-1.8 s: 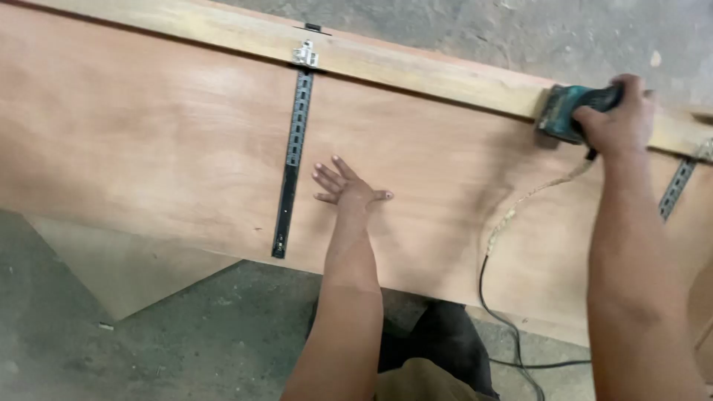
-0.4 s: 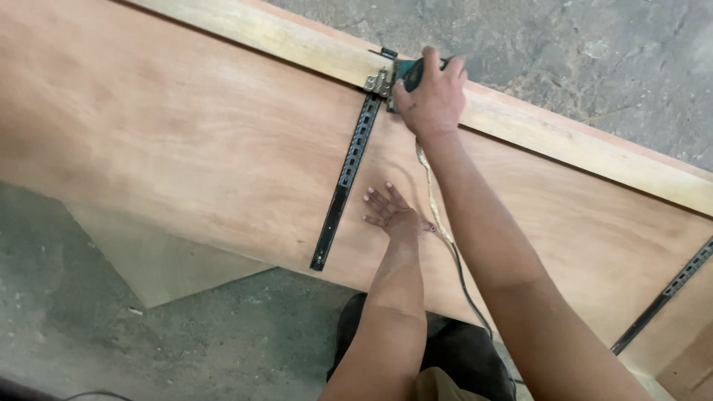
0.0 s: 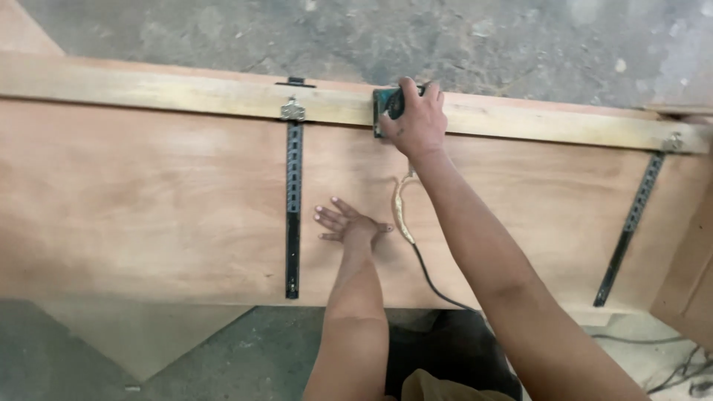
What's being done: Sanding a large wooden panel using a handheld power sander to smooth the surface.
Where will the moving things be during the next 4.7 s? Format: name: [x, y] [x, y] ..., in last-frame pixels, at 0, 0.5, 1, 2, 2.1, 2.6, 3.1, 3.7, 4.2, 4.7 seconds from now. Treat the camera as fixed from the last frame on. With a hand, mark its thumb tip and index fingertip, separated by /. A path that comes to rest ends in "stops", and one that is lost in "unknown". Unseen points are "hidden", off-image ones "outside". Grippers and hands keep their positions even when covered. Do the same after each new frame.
teal corded palm sander: [393, 109] [561, 131] [636, 126] [504, 121] [485, 121] [391, 109] [317, 90] [311, 99] [412, 112] [525, 129]
right hand: [384, 118]/[404, 84] [559, 138]/[575, 110] [637, 131]/[660, 104] [504, 119]/[526, 96] [486, 120]/[507, 96] [387, 109]/[399, 79] [312, 92]/[317, 60] [307, 107]/[308, 71] [411, 119]/[421, 86] [532, 130]/[551, 106]

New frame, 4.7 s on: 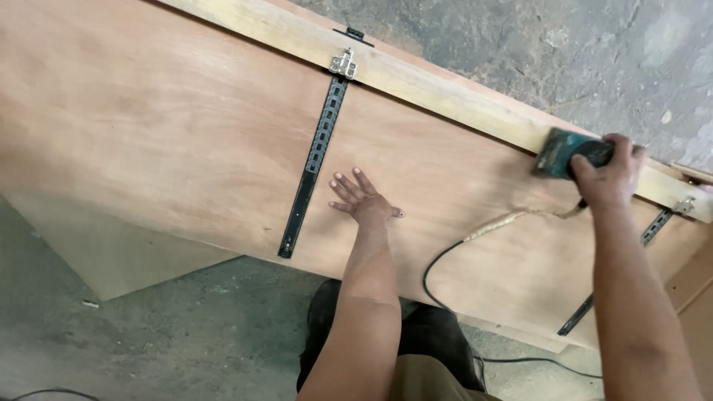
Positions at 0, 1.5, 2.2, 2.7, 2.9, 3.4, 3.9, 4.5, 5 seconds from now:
teal corded palm sander: [572, 155] [434, 95] [527, 144] [417, 90] [388, 82] [367, 77] [378, 76] [547, 144] [514, 120]
right hand: [579, 158]/[605, 140] [432, 106]/[443, 76] [535, 148]/[542, 134] [425, 102]/[423, 80] [397, 95]/[391, 73] [370, 92]/[372, 64] [368, 93]/[375, 63] [552, 150]/[559, 134] [519, 127]/[521, 112]

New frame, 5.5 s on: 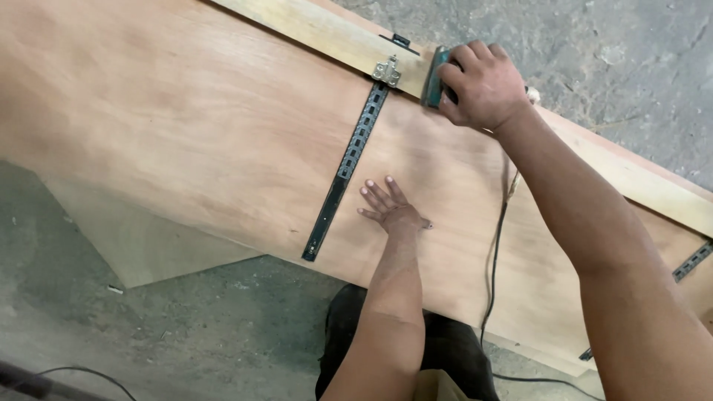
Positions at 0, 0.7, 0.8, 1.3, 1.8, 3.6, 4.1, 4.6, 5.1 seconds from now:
teal corded palm sander: [441, 79] [530, 122] [557, 135] [605, 180] [528, 132] [681, 202] [621, 156] [639, 184] [669, 193]
right hand: [442, 94]/[443, 72] [530, 135]/[537, 117] [560, 145]/[568, 129] [617, 185]/[628, 173] [525, 147]/[537, 131] outside [629, 152]/[654, 151] [651, 180]/[675, 181] [703, 185]/outside

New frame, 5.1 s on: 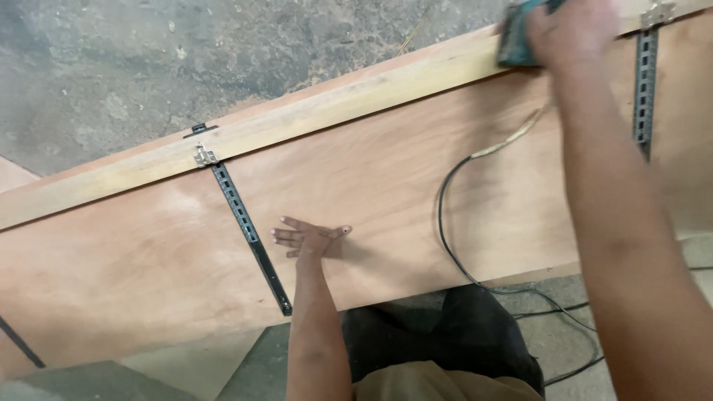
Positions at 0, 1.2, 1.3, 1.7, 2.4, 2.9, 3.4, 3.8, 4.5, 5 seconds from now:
teal corded palm sander: [521, 33] [615, 8] outside outside [631, 6] [641, 9] [647, 4] outside [643, 9] [639, 16]
left hand: [349, 225]/[278, 219] [600, 35]/outside [615, 30]/outside [632, 22]/outside [614, 35]/outside [618, 37]/outside [621, 33]/outside [632, 25]/outside [624, 37]/outside [623, 44]/outside
right hand: [537, 2]/outside [547, 175]/[579, 161] [548, 174]/[579, 161] stops

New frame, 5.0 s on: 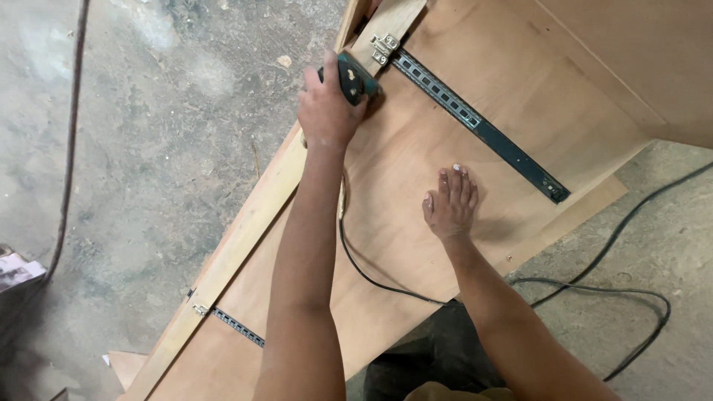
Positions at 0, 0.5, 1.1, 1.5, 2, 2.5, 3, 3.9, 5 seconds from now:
teal corded palm sander: [353, 79] [344, 86] [274, 184] [325, 92] [352, 64] [354, 65] [359, 71] [241, 241] outside
left hand: [366, 97]/[332, 52] [356, 104]/[320, 64] [286, 197]/[247, 173] [337, 109]/[304, 68] [360, 86]/[333, 37] [358, 88]/[338, 39] [368, 94]/[346, 41] [252, 238]/[211, 238] outside
right hand: [428, 193]/[442, 170] [428, 194]/[441, 171] [426, 193]/[442, 169] [426, 193]/[442, 169] [428, 193]/[444, 168] [428, 193]/[443, 169] [427, 194]/[443, 170] [422, 200]/[435, 178] [460, 177]/[472, 162]

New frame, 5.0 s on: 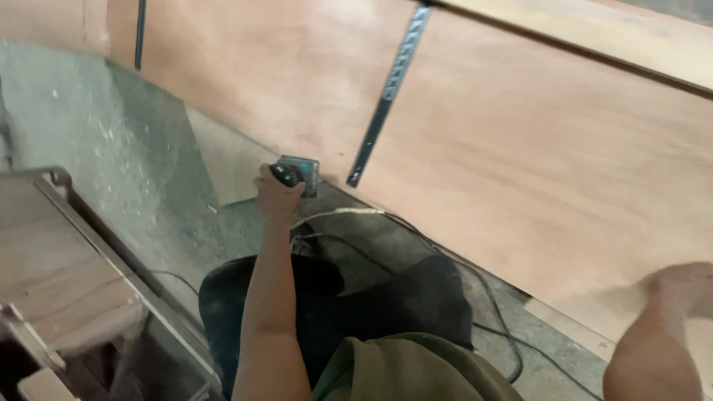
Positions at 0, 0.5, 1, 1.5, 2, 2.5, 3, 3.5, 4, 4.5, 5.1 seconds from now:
teal corded palm sander: [294, 175] [294, 167] [310, 163] [318, 169] [324, 159] [321, 168] [317, 182] [327, 198] [318, 187] [320, 183] [311, 170]
left hand: [305, 181]/[269, 164] [302, 172]/[272, 151] [319, 173]/[289, 152] [326, 177]/[296, 156] [332, 168]/[303, 144] [329, 179]/[299, 158] [325, 192]/[295, 172] [333, 210]/[308, 184] [323, 199]/[300, 173] [323, 197]/[302, 169] [321, 179]/[289, 157]
right hand: [666, 275]/[687, 283] [578, 215]/[612, 222] [576, 210]/[610, 217] [573, 212]/[607, 219] [572, 213]/[605, 220] [573, 213]/[605, 220] [572, 214]/[603, 220] stops

